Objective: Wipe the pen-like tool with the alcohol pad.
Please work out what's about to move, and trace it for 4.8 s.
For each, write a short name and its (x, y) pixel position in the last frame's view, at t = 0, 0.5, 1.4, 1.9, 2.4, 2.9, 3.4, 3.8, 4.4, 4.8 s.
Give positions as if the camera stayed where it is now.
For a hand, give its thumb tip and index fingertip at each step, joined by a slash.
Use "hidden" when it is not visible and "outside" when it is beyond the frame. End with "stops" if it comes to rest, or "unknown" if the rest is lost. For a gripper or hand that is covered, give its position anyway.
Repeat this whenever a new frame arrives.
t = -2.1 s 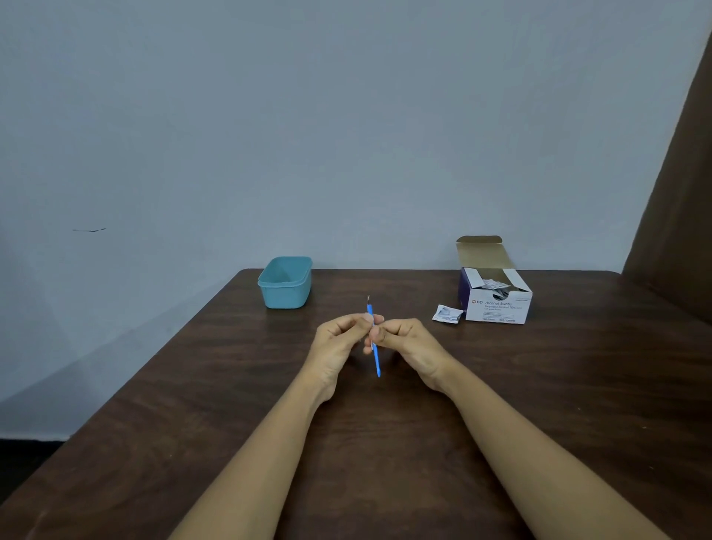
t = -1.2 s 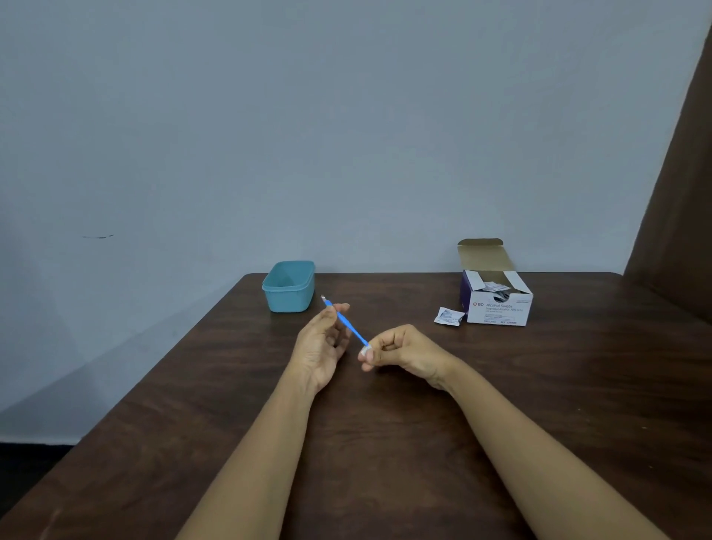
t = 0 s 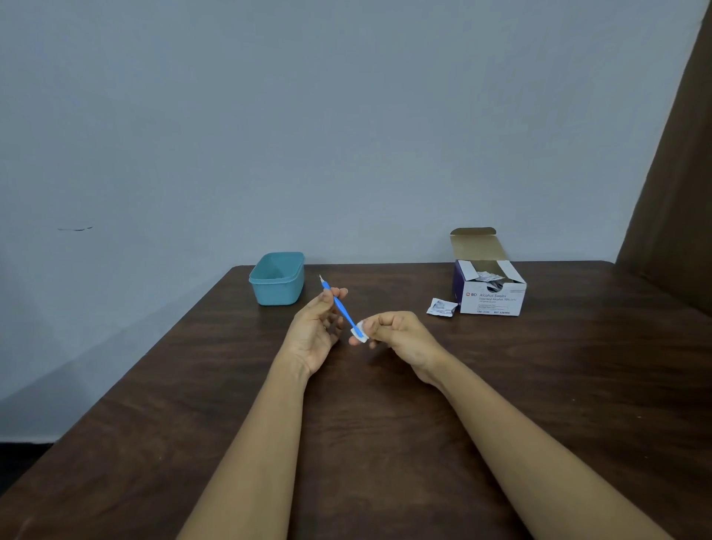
blue pen-like tool: (340, 307) (345, 308) (363, 315) (404, 297) (409, 295) (413, 308) (413, 309) (416, 312) (416, 313) (411, 306)
small white alcohol pad: (359, 332) (357, 342) (366, 330) (402, 297) (407, 295) (420, 292) (422, 294) (426, 296) stops
left hand: (334, 291)/(341, 292) (341, 292)/(348, 292) (360, 300)/(369, 303) (378, 304)/(380, 309) (399, 324)/(399, 328) (401, 335)/(395, 339) (399, 336)/(394, 342) (400, 339)/(396, 344) (399, 340)/(395, 343) (396, 333)/(391, 339)
right hand: (364, 325)/(353, 331) (350, 334)/(352, 341) (362, 318)/(356, 328) (399, 295)/(393, 297) (401, 297)/(398, 294) (413, 294)/(423, 289) (419, 295)/(432, 294) (422, 292)/(449, 301) (429, 289)/(454, 301) (431, 293)/(442, 300)

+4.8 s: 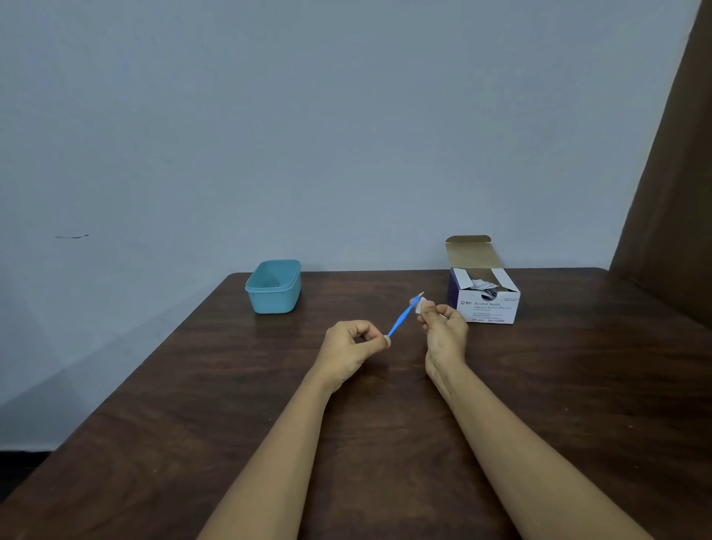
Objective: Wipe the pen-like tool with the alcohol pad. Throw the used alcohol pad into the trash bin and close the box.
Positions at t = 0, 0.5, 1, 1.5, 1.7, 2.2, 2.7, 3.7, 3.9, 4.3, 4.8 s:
blue pen-like tool: (405, 315) (328, 262) hidden hidden hidden hidden hidden hidden hidden hidden hidden
small white alcohol pad: (422, 305) (404, 311) (366, 292) (358, 302) (356, 303) (355, 303) (364, 297) (448, 306) (448, 306) (443, 303) (428, 307)
left hand: (390, 342)/(386, 348) (326, 284)/(327, 296) (261, 278)/(254, 272) (271, 279)/(272, 277) (275, 272)/(277, 268) (275, 275)/(268, 271) (284, 264)/(272, 260) (432, 306)/(422, 309) (435, 308)/(429, 309) (433, 309)/(435, 306) (431, 309)/(429, 312)
right hand: (425, 301)/(436, 308) (406, 306)/(417, 311) (366, 287)/(377, 292) (358, 297)/(366, 300) (357, 297)/(366, 302) (356, 295)/(364, 301) (363, 292)/(371, 297) (445, 304)/(446, 300) (446, 303)/(447, 300) (443, 308)/(441, 299) (431, 317)/(433, 305)

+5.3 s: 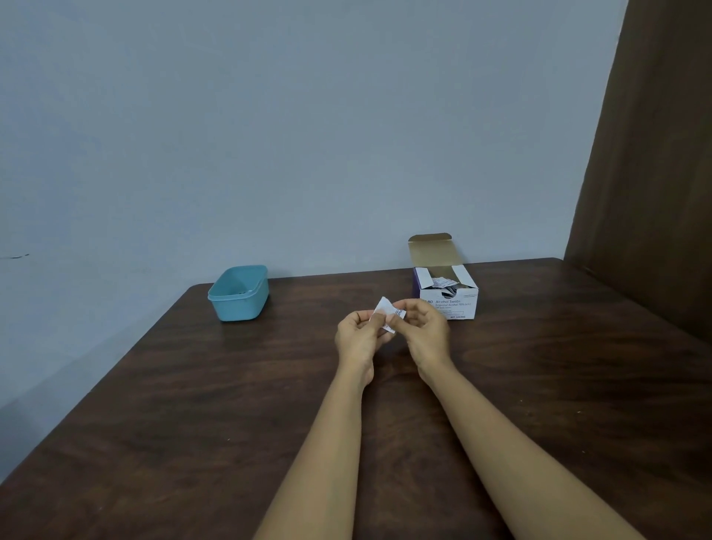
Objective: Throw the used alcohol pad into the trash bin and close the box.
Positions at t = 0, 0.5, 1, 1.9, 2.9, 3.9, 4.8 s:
torn alcohol pad wrapper: (389, 315) (377, 318) (378, 319) (385, 318) (387, 323) (609, 445) outside
left hand: (383, 314)/(381, 318) (374, 314)/(373, 315) (378, 306)/(379, 311) (380, 312)/(383, 309) (376, 317)/(382, 316) (564, 415)/(568, 412) outside
right hand: (387, 319)/(394, 309) (390, 317)/(380, 313) (386, 319)/(378, 311) (387, 312)/(386, 318) (393, 316)/(387, 319) (592, 434)/(593, 434) outside

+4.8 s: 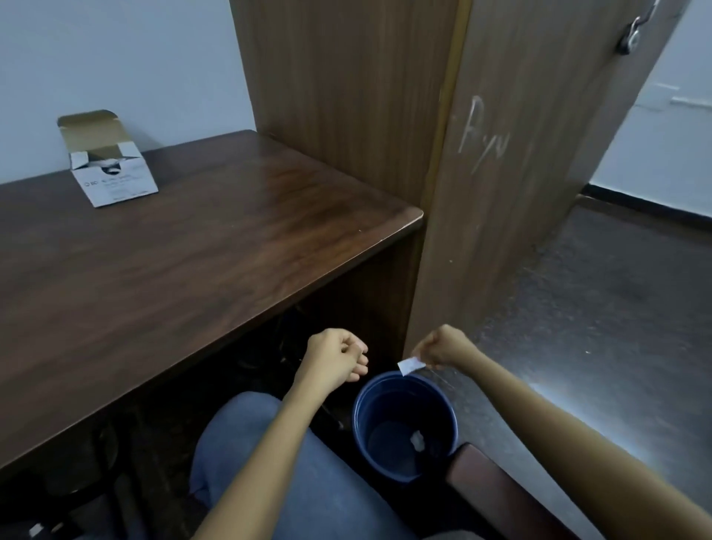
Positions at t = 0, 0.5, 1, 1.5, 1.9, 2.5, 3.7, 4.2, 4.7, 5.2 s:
torn alcohol pad wrapper: (411, 365) (413, 436) (413, 436) hidden hidden hidden hidden hidden hidden hidden
purple and white swab box: (113, 176) (113, 176) (113, 176) (113, 176) (113, 176) (118, 170) (107, 165) (105, 166) (99, 168) (76, 167)
left hand: (354, 346)/(365, 353) (357, 342)/(366, 350) (299, 213)/(318, 223) (83, 148)/(106, 159) (68, 174)/(50, 177) (97, 176)/(67, 153) (88, 178)/(48, 161) outside outside outside
right hand: (423, 356)/(417, 355) (413, 372)/(413, 371) (359, 270)/(357, 281) (183, 148)/(176, 152) (160, 132)/(164, 151) (143, 120)/(136, 146) (122, 169)/(114, 160) (85, 202)/(101, 140) (85, 200)/(88, 152) (62, 195)/(68, 151)

